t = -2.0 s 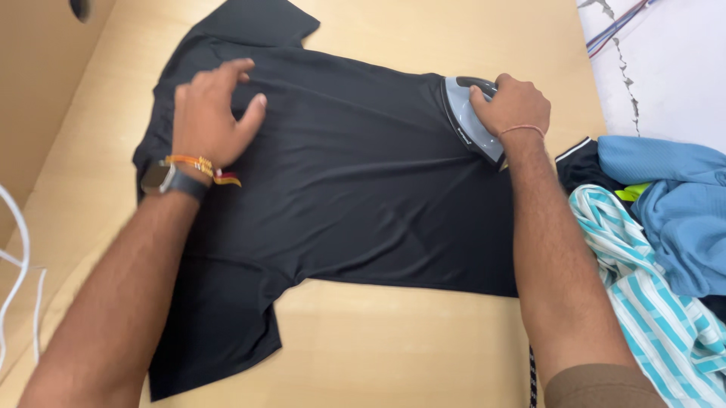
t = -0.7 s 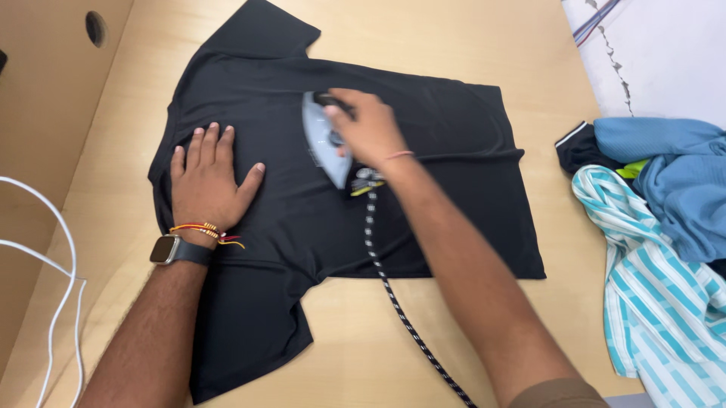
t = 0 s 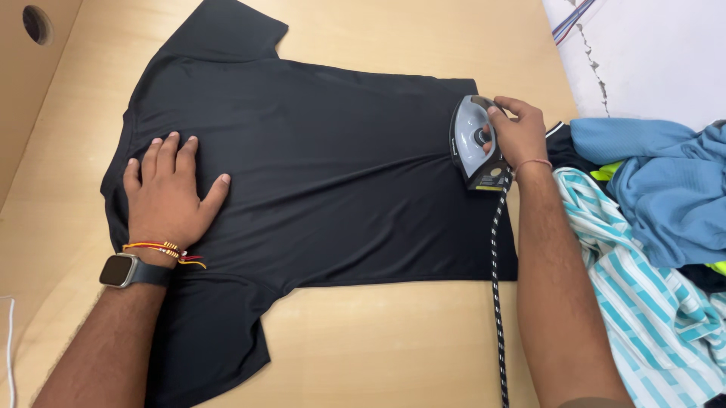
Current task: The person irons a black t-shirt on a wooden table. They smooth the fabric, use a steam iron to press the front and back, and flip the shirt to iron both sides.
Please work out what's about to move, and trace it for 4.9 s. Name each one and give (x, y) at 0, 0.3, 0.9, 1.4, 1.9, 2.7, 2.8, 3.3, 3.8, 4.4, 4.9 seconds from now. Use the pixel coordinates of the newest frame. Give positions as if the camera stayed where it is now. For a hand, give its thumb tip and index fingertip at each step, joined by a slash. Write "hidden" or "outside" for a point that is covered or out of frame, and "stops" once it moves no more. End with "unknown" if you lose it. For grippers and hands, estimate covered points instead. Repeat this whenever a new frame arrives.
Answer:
black t-shirt: (306, 176) (306, 176) (306, 176) (306, 176) (306, 176) (306, 176) (306, 176) (306, 176) (306, 176) (309, 201) (317, 298)
grey and black steam iron: (481, 143) (477, 139) (294, 205) (458, 202) (456, 194) (456, 228) (495, 226) (595, 205) (604, 236) (595, 226) (595, 226)
left hand: (225, 180)/(190, 140) (228, 184)/(212, 148) (242, 189)/(229, 154) (250, 190)/(228, 145) (246, 178)/(228, 137) (248, 268)/(232, 218) (247, 268)/(231, 218) (240, 275)/(225, 224) (233, 284)/(219, 232) (198, 296)/(181, 249) (157, 300)/(150, 296)
right hand: (491, 111)/(495, 100) (490, 110)/(497, 98) (277, 179)/(277, 152) (463, 176)/(463, 158) (460, 165)/(462, 149) (459, 213)/(457, 184) (503, 208)/(504, 183) (590, 227)/(627, 213) (571, 241)/(582, 258) (463, 278)/(473, 241) (538, 254)/(524, 247)

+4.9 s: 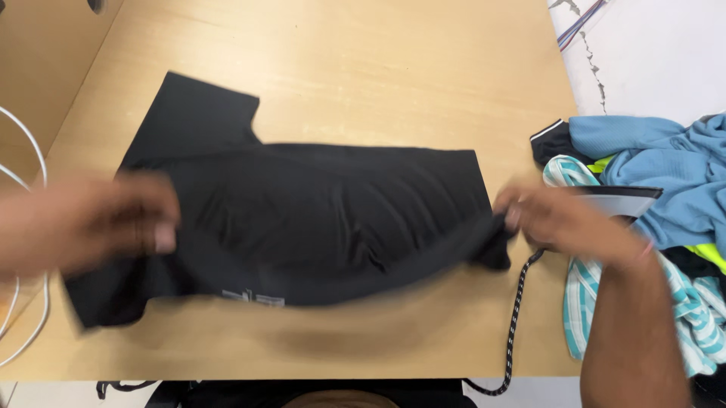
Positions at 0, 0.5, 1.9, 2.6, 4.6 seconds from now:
black t-shirt: (312, 232) (328, 62) (329, 86) (337, 105) (331, 109)
left hand: (172, 225)/(165, 224) (278, 121)/(258, 76) (273, 228)/(262, 201) (239, 217)/(190, 143) (291, 32)/(285, 17)
right hand: (513, 220)/(502, 216) (413, 150)/(430, 120) (425, 167)/(438, 150) (438, 171)/(445, 155) (434, 170)/(444, 152)

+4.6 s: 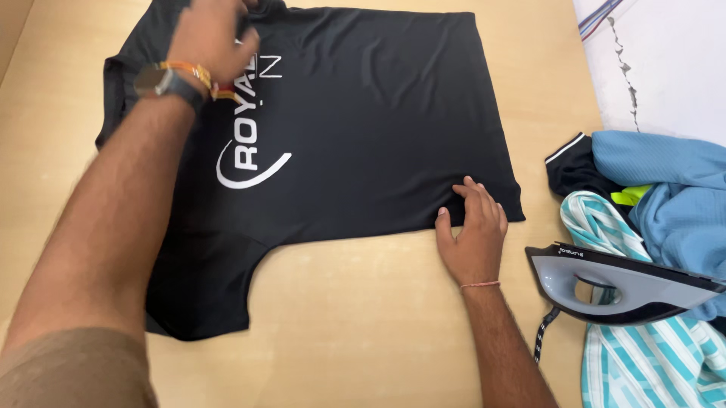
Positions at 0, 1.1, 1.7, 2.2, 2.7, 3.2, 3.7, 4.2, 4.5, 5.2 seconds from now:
grey and black steam iron: (618, 283) (618, 283) (605, 252) (283, 216) (197, 250) (194, 283) (195, 304) (313, 202) (302, 186) (327, 168)
left hand: (255, 32)/(245, 11) (150, 331)/(123, 339) (137, 198)/(136, 184) (117, 183)/(126, 175) (101, 185)/(128, 173) (127, 201)/(135, 178) (149, 216)/(133, 164) (229, 258)/(231, 242) (258, 270)/(258, 248) (259, 275)/(257, 236)
right hand: (444, 212)/(456, 189) (533, 251)/(533, 245) (583, 263)/(621, 260) (292, 229)/(296, 195) (157, 235)/(156, 206) (148, 299)/(138, 275) (150, 325)/(150, 292) (277, 189)/(292, 162) (261, 176)/(296, 159) (288, 135)/(331, 134)

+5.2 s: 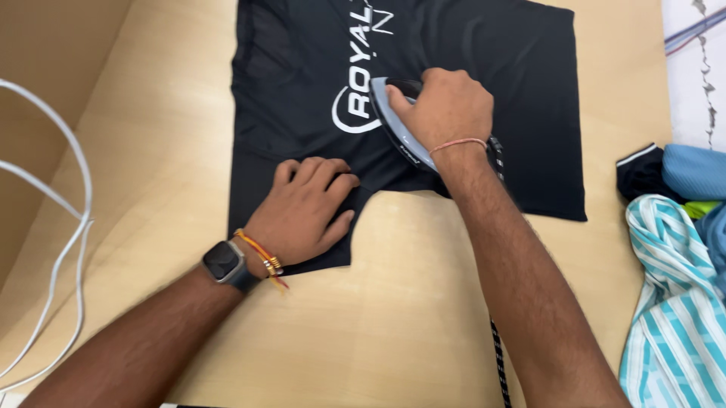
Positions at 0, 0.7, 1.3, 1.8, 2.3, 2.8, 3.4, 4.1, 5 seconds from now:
grey and black steam iron: (414, 130) (291, 117) (286, 108) (296, 102) (450, 150) (582, 209) (584, 224) (352, 109) (476, 140)
left hand: (347, 215)/(352, 179) (345, 218)/(343, 198) (341, 214)/(327, 202) (319, 186)/(309, 163) (329, 199)/(309, 132) (318, 215)/(306, 147) (306, 246)/(293, 165) (308, 131)/(307, 100) (319, 145)/(297, 93)
right hand: (389, 91)/(427, 97) (246, 112)/(281, 82) (244, 111)/(277, 74) (253, 96)/(296, 76) (417, 120)/(455, 117) (571, 175)/(602, 187) (587, 204)/(596, 210) (357, 92)/(360, 53) (498, 115)/(494, 89)

